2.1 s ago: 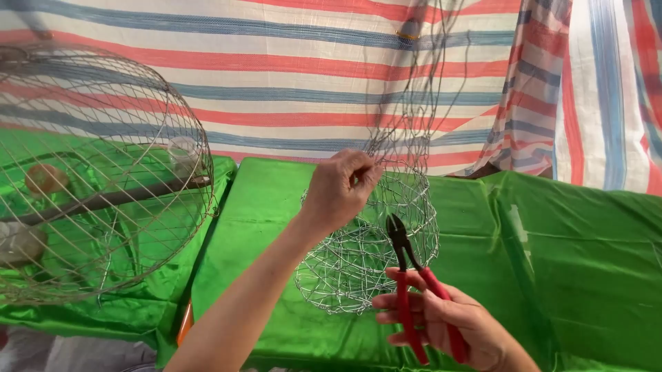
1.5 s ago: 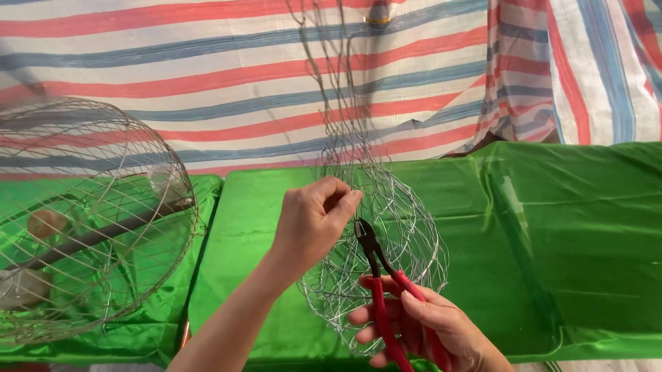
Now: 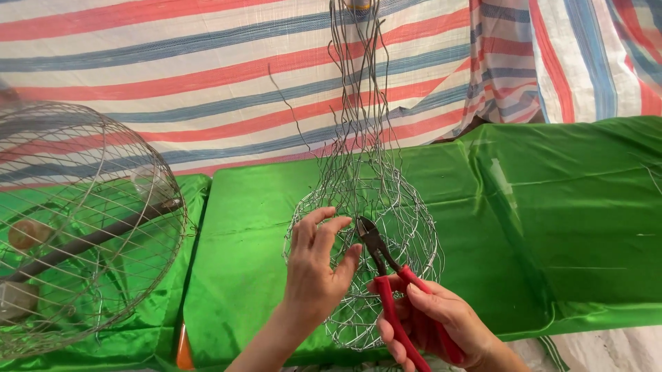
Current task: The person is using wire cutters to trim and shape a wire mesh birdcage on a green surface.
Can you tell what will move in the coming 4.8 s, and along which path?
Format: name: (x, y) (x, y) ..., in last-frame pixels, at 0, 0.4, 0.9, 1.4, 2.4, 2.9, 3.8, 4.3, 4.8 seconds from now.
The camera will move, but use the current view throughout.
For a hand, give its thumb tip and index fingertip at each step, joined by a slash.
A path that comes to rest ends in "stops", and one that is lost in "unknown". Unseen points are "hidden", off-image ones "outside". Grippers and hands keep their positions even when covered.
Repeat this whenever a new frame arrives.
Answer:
red-handled wire cutters: (397, 284) (393, 285) (387, 285) (379, 290) (420, 281) (409, 250) (416, 253) (419, 247) (411, 240)
unfinished silver wire mesh birdcage: (365, 240) (357, 245) (356, 245) (358, 244) (347, 250) (343, 254) (336, 248) stops
left hand: (360, 246)/(346, 222) (351, 240)/(344, 226) (348, 238)/(341, 229) (349, 239)/(345, 229) (345, 230)/(338, 226) (344, 233)/(343, 219) (339, 236)/(333, 235) stops
right hand: (407, 290)/(368, 289) (407, 287)/(367, 297) (401, 290)/(383, 309) (394, 303)/(350, 292) (420, 319)/(409, 269) (418, 273)/(413, 226) (441, 278)/(438, 246) (436, 269)/(434, 247) (420, 256)/(436, 237)

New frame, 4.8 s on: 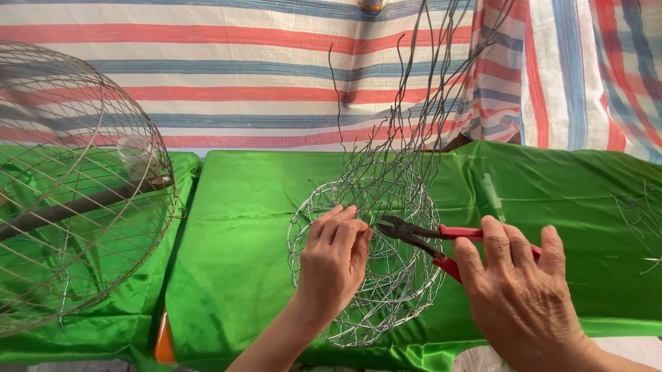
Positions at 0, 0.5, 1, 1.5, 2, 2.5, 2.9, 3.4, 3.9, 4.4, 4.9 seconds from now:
red-handled wire cutters: (440, 244) (439, 245) (436, 248) (430, 237) (423, 227) (426, 220) (424, 220) (424, 226) (426, 232) (426, 232) (426, 240)
unfinished silver wire mesh birdcage: (368, 245) (373, 247) (385, 247) (383, 247) (384, 248) (382, 245) (377, 246) (376, 245) (381, 246) (377, 247) (377, 249)
left hand: (370, 232)/(365, 229) (391, 208)/(379, 200) (376, 206)/(367, 213) (375, 209)/(368, 218) (373, 210)/(378, 207) (370, 241)/(363, 211) (374, 241)/(359, 215) (372, 242)/(360, 222) (375, 244)/(363, 225) stops
right hand: (448, 261)/(467, 244) (447, 261)/(458, 246) (445, 262)/(461, 250) (448, 247)/(455, 234) (437, 236)/(453, 224) (440, 235)/(439, 214) (438, 234)/(448, 219) (431, 228)/(448, 228) (441, 253)/(448, 237) (435, 242)/(451, 232) (435, 264)/(435, 248)

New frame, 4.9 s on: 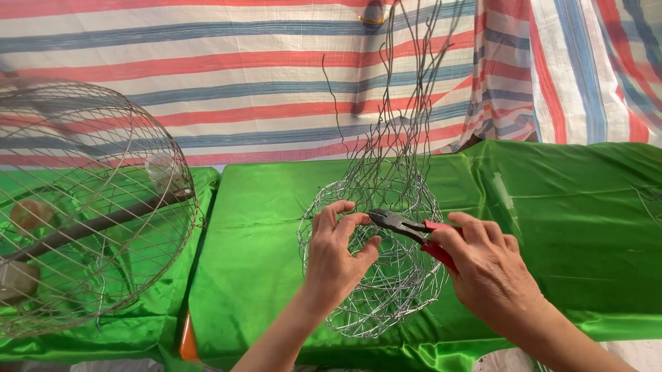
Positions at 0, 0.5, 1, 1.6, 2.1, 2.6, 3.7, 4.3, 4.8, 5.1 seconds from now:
red-handled wire cutters: (424, 235) (430, 241) (434, 242) (447, 234) (505, 248) (474, 253) (466, 204) (455, 219) (436, 169) (446, 184)
unfinished silver wire mesh birdcage: (376, 245) (375, 246) (376, 242) (375, 231) (376, 239) (379, 238) (375, 222) (366, 217) (362, 195) (366, 196)
left hand: (378, 240)/(365, 221) (383, 244)/(370, 223) (385, 245)/(371, 225) (385, 248)/(375, 222) (295, 212)/(295, 201) (306, 239)/(308, 227) (285, 254)/(286, 241) (309, 240)/(296, 217) (333, 226)/(315, 206) (330, 228)/(316, 209)
right hand: (433, 257)/(433, 242) (452, 265)/(435, 238) (457, 264)/(440, 242) (470, 247)/(456, 230) (497, 267)/(499, 259) (459, 273)/(464, 268) (460, 220)/(456, 213) (439, 233)/(436, 223) (424, 180)/(423, 175) (435, 193)/(434, 188)

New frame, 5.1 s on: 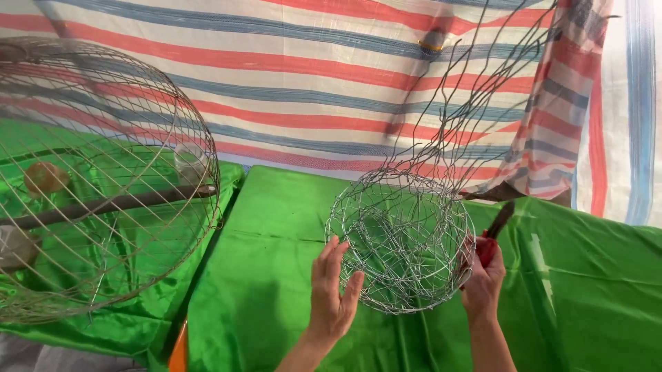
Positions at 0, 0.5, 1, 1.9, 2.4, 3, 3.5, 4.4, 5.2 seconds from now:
red-handled wire cutters: (487, 242) (520, 317) (451, 289) (445, 269) (437, 263) (437, 264) (434, 261) (469, 304) (464, 329)
unfinished silver wire mesh birdcage: (400, 238) (394, 234) (387, 236) (389, 239) (393, 241) (397, 241) (399, 240) (412, 241) (417, 240)
left hand: (361, 272)/(347, 244) (380, 254)/(374, 238) (385, 236)/(381, 233) (391, 247)/(396, 238) (389, 246)/(394, 234) (390, 246)/(395, 235) (388, 246)/(394, 230) (384, 239)/(386, 231) (381, 258)/(363, 204)
right hand: (472, 249)/(471, 242) (502, 336)/(496, 321) (445, 319)/(449, 292) (451, 287)/(451, 249) (442, 276)/(451, 244) (442, 277)/(451, 243) (440, 273)/(448, 241) (466, 326)/(456, 288) (459, 338)/(451, 307)

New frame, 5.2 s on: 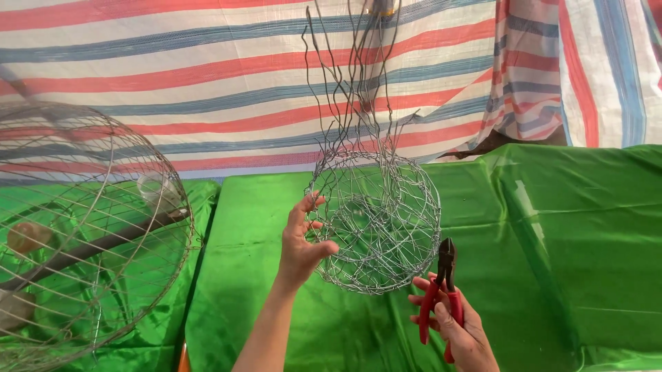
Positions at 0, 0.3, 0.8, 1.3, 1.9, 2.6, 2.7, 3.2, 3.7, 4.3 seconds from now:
red-handled wire cutters: (443, 295) (451, 286) (466, 229) (457, 242) (443, 250) (454, 247) (466, 253) (456, 302) (417, 260) (464, 301)
unfinished silver wire mesh birdcage: (373, 219) (376, 224) (363, 223) (371, 221) (378, 217) (372, 219) (371, 226) (354, 227) (352, 226) (360, 221)
left hand: (337, 246)/(316, 195) (328, 226)/(333, 206) (337, 245)/(339, 234) (360, 253)/(351, 231) (357, 251)/(344, 226) (346, 255)/(335, 230) (334, 250)/(324, 230) (346, 226)/(347, 223) (335, 219)/(338, 215) (304, 248)/(288, 219)
right hand: (438, 305)/(429, 275) (440, 301)/(433, 269) (449, 242)/(448, 216) (447, 248)/(443, 229) (442, 263)/(439, 241) (450, 260)/(445, 240) (460, 266)/(454, 243) (435, 335)/(423, 295) (402, 287)/(391, 256) (453, 317)/(437, 287)

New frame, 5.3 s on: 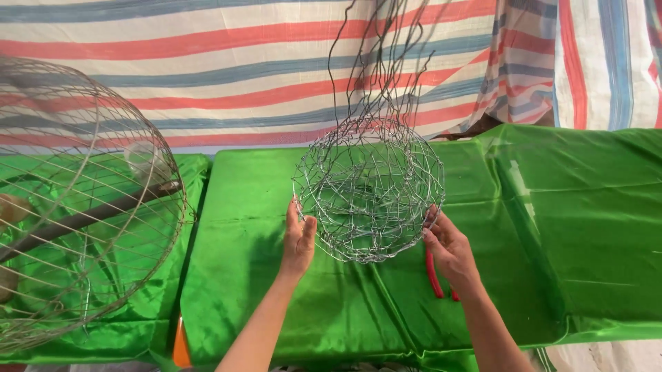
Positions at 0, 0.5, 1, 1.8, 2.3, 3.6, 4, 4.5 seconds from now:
red-handled wire cutters: (437, 269) (437, 269) (437, 269) (437, 269) (437, 269) (437, 269) (447, 256) (460, 261)
unfinished silver wire mesh birdcage: (369, 188) (346, 153) (330, 144) (364, 139) (373, 143) (346, 136) (331, 133) (326, 137)
left hand: (316, 219)/(295, 200) (279, 179)/(276, 168) (269, 180)/(268, 173) (342, 188)/(311, 161) (379, 172)/(350, 137) (372, 147)/(363, 150) (354, 140)/(351, 139) (354, 142)/(349, 142)
right hand: (424, 231)/(427, 207) (397, 192)/(409, 167) (372, 179)/(393, 145) (404, 188)/(424, 162) (399, 194)/(421, 169) (436, 210)/(452, 189) (427, 270)/(450, 257) (456, 252)/(451, 260)

